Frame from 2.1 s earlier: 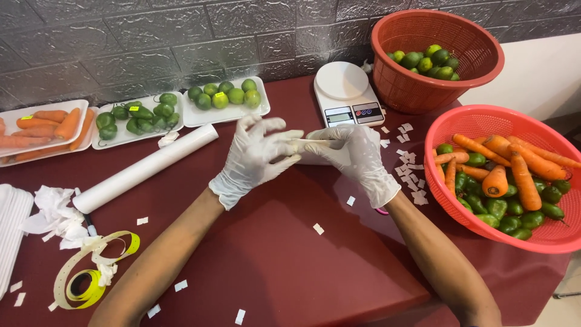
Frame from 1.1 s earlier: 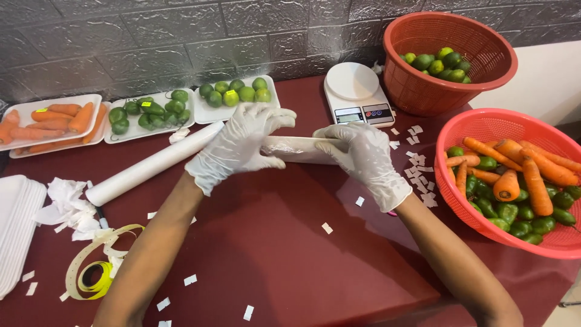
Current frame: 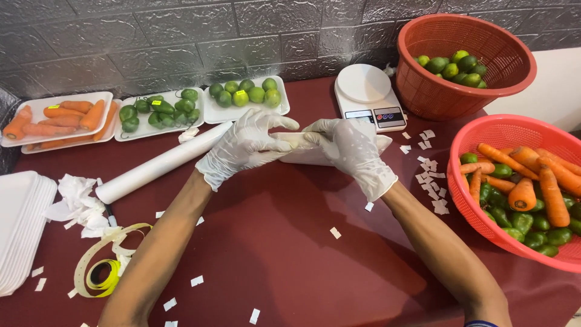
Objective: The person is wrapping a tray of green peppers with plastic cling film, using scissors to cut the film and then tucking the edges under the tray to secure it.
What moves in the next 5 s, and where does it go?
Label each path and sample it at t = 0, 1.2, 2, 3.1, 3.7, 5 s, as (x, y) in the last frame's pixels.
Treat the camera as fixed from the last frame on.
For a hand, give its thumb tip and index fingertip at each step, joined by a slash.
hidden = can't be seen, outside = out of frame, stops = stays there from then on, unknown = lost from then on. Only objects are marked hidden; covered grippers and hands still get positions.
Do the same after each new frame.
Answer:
white foam tray of green peppers in cling film: (327, 149) (326, 147) (329, 148) (330, 142) (333, 140) (299, 142)
left hand: (291, 148)/(294, 150) (276, 150)/(284, 135) (266, 137)/(272, 136) (272, 151)/(282, 141) (282, 151)/(264, 121) (296, 128)/(293, 118)
right hand: (308, 139)/(308, 137) (304, 147)/(305, 136) (299, 143)/(297, 125) (290, 145)/(287, 130) (294, 145)/(297, 124) (287, 145)/(300, 127)

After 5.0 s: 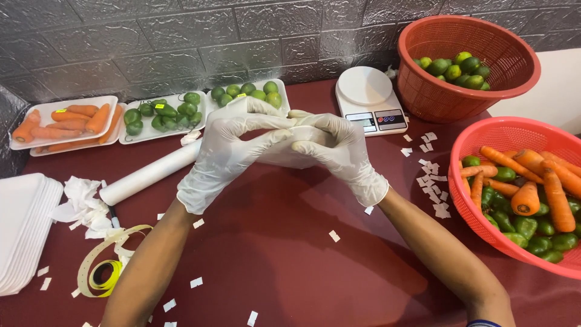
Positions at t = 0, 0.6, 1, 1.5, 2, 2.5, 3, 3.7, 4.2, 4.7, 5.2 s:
white foam tray of green peppers in cling film: (295, 145) (296, 146) (300, 143) (302, 144) (312, 142) (307, 142) (306, 143) (299, 148) (300, 146) (303, 144) (311, 143)
left hand: (291, 131)/(288, 122) (287, 125)/(288, 124) (289, 131)/(293, 129) (299, 127)/(288, 129) (305, 148)/(308, 135) (305, 135)/(300, 123) (303, 141)/(292, 116) (276, 127)/(282, 115) (282, 124)/(287, 117) (292, 122)/(269, 130) (291, 143)/(290, 128)
right hand: (283, 148)/(296, 130) (291, 142)/(303, 129) (286, 136)/(300, 125) (294, 132)/(304, 120) (299, 120)/(303, 117) (311, 127)/(318, 127) (305, 124)/(313, 117) (299, 138)/(309, 133) (300, 133)/(310, 128) (299, 129)/(311, 126) (305, 123)/(309, 112)

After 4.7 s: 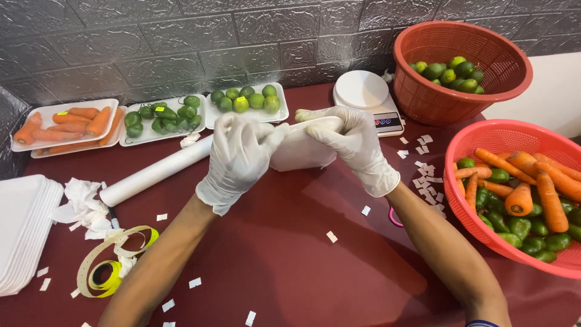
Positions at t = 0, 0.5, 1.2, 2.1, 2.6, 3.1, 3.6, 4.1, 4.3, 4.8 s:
left hand: (291, 123)/(268, 132) (289, 144)/(288, 129) (296, 137)/(281, 112) (279, 130)/(281, 126) (281, 145)/(280, 139) (291, 137)/(262, 115) (299, 135)/(297, 125) (295, 133)/(290, 122) (299, 130)/(299, 123) (275, 124)/(290, 123)
right hand: (297, 130)/(309, 127) (303, 124)/(307, 114) (297, 141)/(302, 121) (299, 138)/(301, 131) (300, 140)/(304, 129) (297, 141)/(303, 131) (300, 140)/(299, 131) (304, 130)/(312, 133) (306, 132)/(310, 131) (309, 124)/(310, 127)

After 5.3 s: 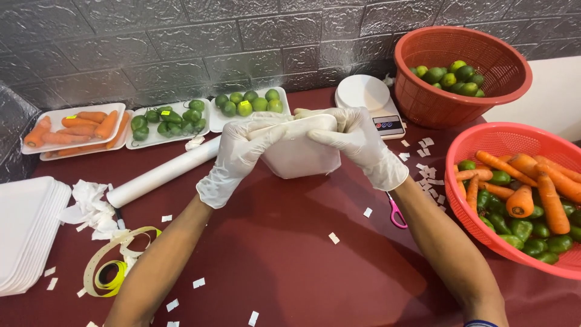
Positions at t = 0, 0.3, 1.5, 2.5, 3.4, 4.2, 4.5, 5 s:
white foam tray of green peppers in cling film: (300, 147) (301, 149) (299, 150) (298, 148) (283, 143) (278, 127) (281, 125) (279, 120)
left hand: (293, 129)/(291, 123) (298, 132)/(295, 125) (296, 135)/(290, 128) (289, 147)/(293, 124) (264, 129)/(269, 111) (250, 108)/(242, 100) (237, 105)/(234, 99) (228, 102)/(226, 98)
right hand: (301, 136)/(302, 124) (306, 129)/(307, 127) (298, 129)/(299, 130) (295, 139)/(307, 134) (303, 153)/(302, 142) (333, 100)/(320, 90) (325, 113)/(325, 94) (320, 116)/(323, 82)

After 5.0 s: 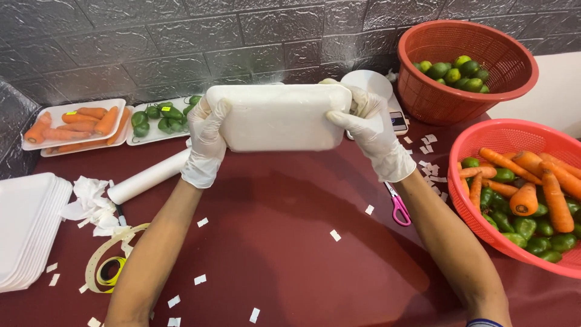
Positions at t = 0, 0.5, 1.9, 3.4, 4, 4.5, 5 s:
white foam tray of green peppers in cling film: (281, 117) (289, 125) (287, 165) (289, 144) (289, 133) (297, 183) (296, 182)
left hand: (229, 98)/(227, 94) (242, 106)/(233, 101) (303, 149)/(303, 143) (274, 118)/(272, 115) (287, 127)/(278, 121) (342, 225)/(349, 187) outside
right hand: (322, 113)/(325, 78) (331, 97)/(330, 92) (300, 133)/(298, 148) (316, 113)/(299, 104) (296, 146)/(300, 99) (330, 160)/(318, 136) (335, 156)/(325, 144)

